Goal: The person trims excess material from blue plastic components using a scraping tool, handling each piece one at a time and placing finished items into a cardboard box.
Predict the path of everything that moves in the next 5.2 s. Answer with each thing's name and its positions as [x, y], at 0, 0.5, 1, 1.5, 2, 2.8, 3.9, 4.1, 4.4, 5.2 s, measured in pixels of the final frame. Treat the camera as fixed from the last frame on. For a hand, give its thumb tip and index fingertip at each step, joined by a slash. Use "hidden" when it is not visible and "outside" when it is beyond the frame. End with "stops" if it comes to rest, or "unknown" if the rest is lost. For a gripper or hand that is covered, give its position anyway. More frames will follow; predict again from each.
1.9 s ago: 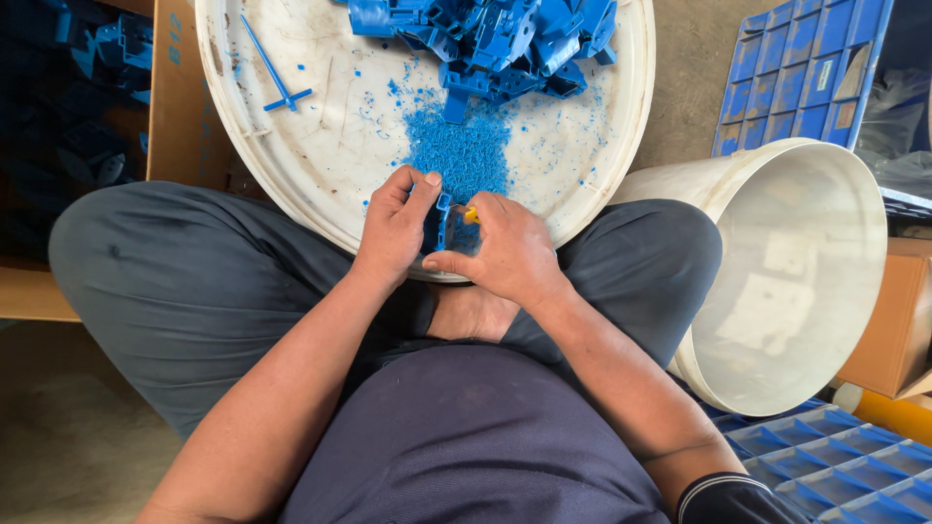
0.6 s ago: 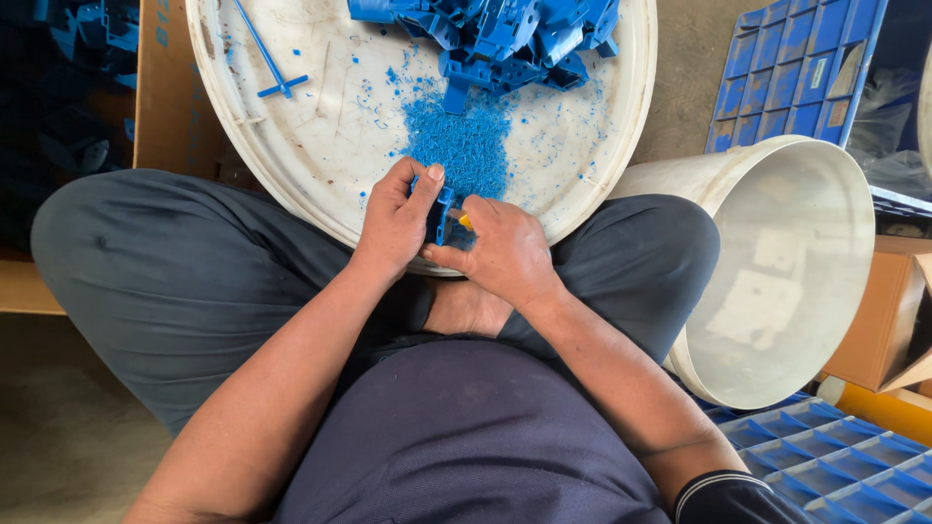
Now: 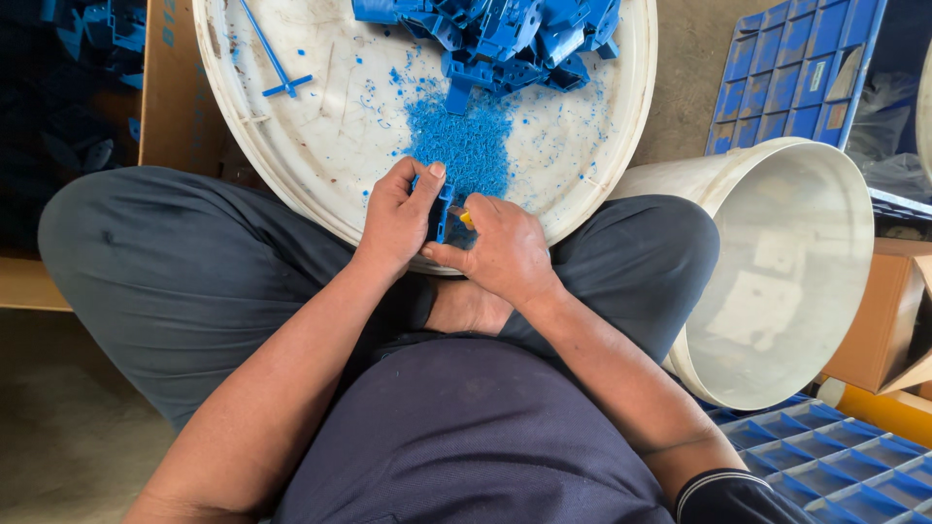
blue plastic component: [440, 213] [438, 208] [437, 212] [434, 209] [429, 201] [436, 190] [434, 203] stops
left hand: [439, 168]/[435, 195] [436, 163]/[428, 191] [436, 165]/[430, 194] [429, 160]/[426, 190] [411, 153]/[414, 179] [400, 159]/[408, 170] [425, 162]/[417, 167] [427, 160]/[421, 175] [425, 163]/[419, 179] [427, 160]/[415, 181]
right hand: [424, 255]/[468, 220] [425, 250]/[468, 228] [419, 262]/[463, 221] [418, 256]/[467, 236] [423, 246]/[474, 247] [437, 225]/[481, 226] [433, 238]/[470, 212] [428, 244]/[471, 220] [427, 244]/[476, 226] [426, 240]/[470, 221]

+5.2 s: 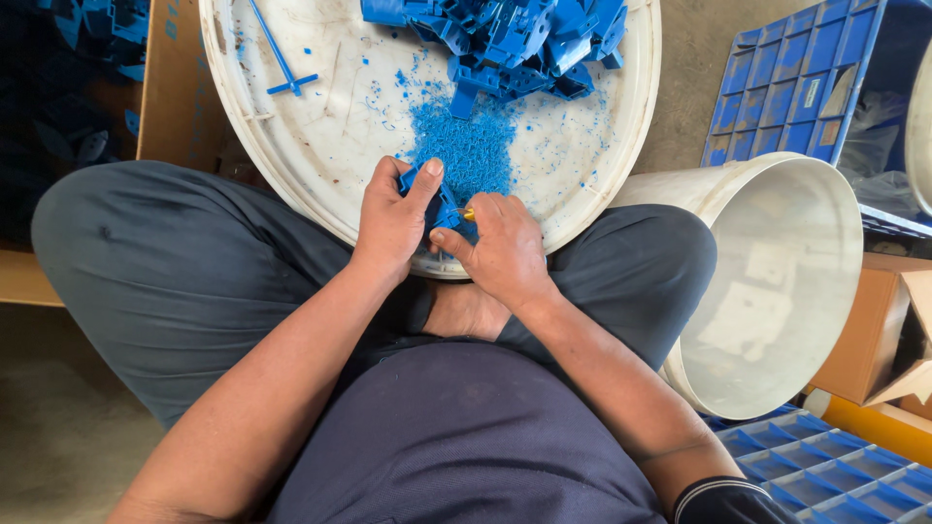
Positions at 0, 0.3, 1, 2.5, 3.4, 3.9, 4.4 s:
blue plastic component: [440, 205] [439, 205] [436, 217] [459, 205] [433, 233] stops
yellow-handled scraping knife: [469, 214] [471, 213] [462, 226] [504, 195] [462, 220] [460, 226] [458, 232]
left hand: [433, 160]/[420, 181] [433, 159]/[417, 184] [447, 174]/[429, 190] [449, 191]/[432, 162] [445, 170]/[440, 189] stops
right hand: [430, 240]/[473, 222] [431, 241]/[472, 219] [429, 251]/[472, 233] [484, 194]/[485, 187] [420, 274]/[458, 223] [420, 270]/[463, 230] [419, 265]/[470, 240]

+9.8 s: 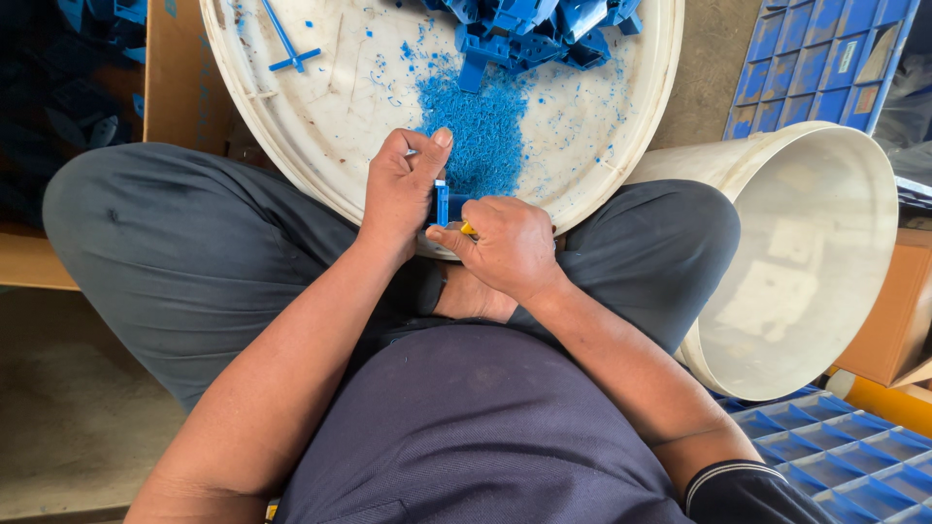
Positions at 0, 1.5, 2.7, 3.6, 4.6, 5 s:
yellow-handled scraping knife: [467, 229] [486, 196] [480, 200] [470, 205] [470, 209] [479, 215]
left hand: [446, 137]/[435, 158] [447, 151]/[457, 181] [451, 150]/[453, 187] [447, 152]/[449, 189] [454, 156]/[447, 193] [445, 147]/[433, 182]
right hand: [430, 238]/[481, 237] [437, 238]/[490, 203] [431, 248]/[479, 206] [424, 253]/[471, 208] [430, 247]/[478, 217] [446, 221]/[485, 229]

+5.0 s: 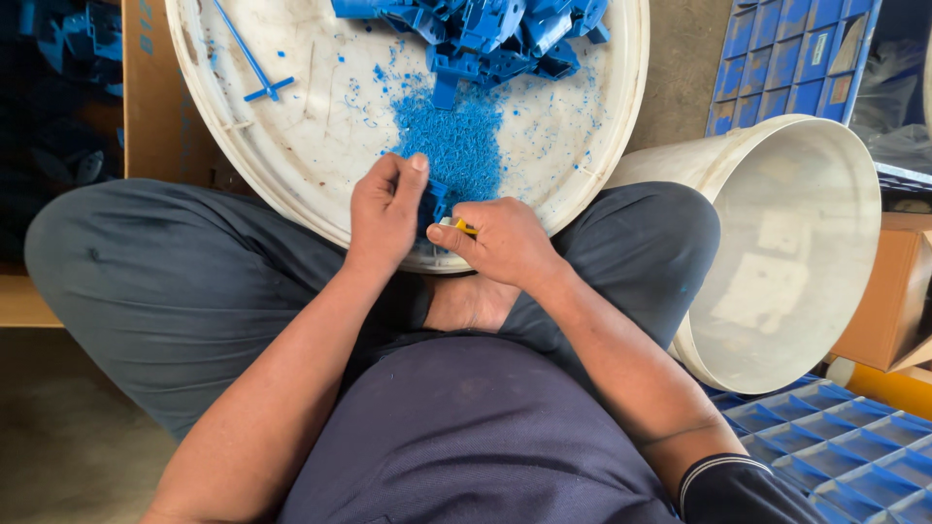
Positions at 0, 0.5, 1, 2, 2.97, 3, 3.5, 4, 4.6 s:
blue plastic component: [434, 205] [433, 189] [436, 186] [416, 210] [422, 209] [423, 209] [416, 205] [423, 207] [428, 208]
yellow-handled scraping knife: [463, 226] [469, 207] [468, 214] [431, 220] [439, 220] [440, 219] [465, 185] [468, 203] [460, 207]
left hand: [425, 162]/[416, 196] [428, 182]/[426, 188] [434, 181]/[430, 188] [410, 155]/[400, 191] [421, 160]/[406, 194] [421, 160]/[406, 194] [412, 157]/[419, 173] [425, 161]/[417, 184] [435, 168]/[425, 194]
right hand: [430, 233]/[470, 239] [430, 224]/[474, 221] [435, 216]/[474, 228] [435, 224]/[428, 213] [431, 228]/[431, 204] [430, 228]/[431, 203] [468, 191]/[458, 176] [446, 213]/[451, 194] [415, 257]/[456, 213]

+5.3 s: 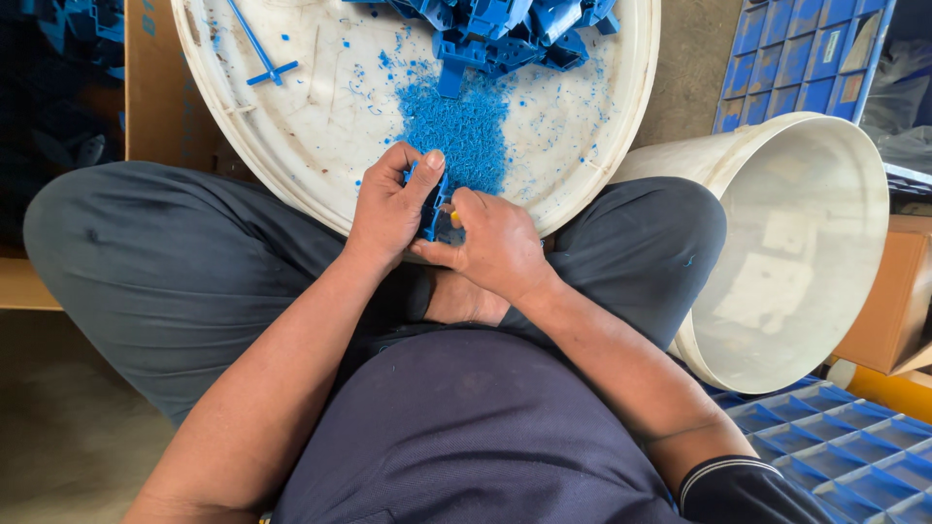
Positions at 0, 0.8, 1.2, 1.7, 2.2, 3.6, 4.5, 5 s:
blue plastic component: [433, 204] [434, 203] [433, 198] [432, 199] [435, 199] [430, 182] [430, 190] [435, 190]
left hand: [439, 158]/[430, 185] [439, 156]/[429, 186] [435, 151]/[427, 177] [434, 149]/[427, 178] [431, 149]/[424, 177] [392, 139]/[408, 159] [430, 149]/[418, 168] [442, 158]/[425, 166]
right hand: [417, 254]/[459, 214] [419, 250]/[458, 217] [419, 246]/[453, 226] [418, 244]/[462, 225] [419, 242]/[465, 232] [429, 218]/[470, 226] [419, 235]/[462, 211] [424, 231]/[467, 237]

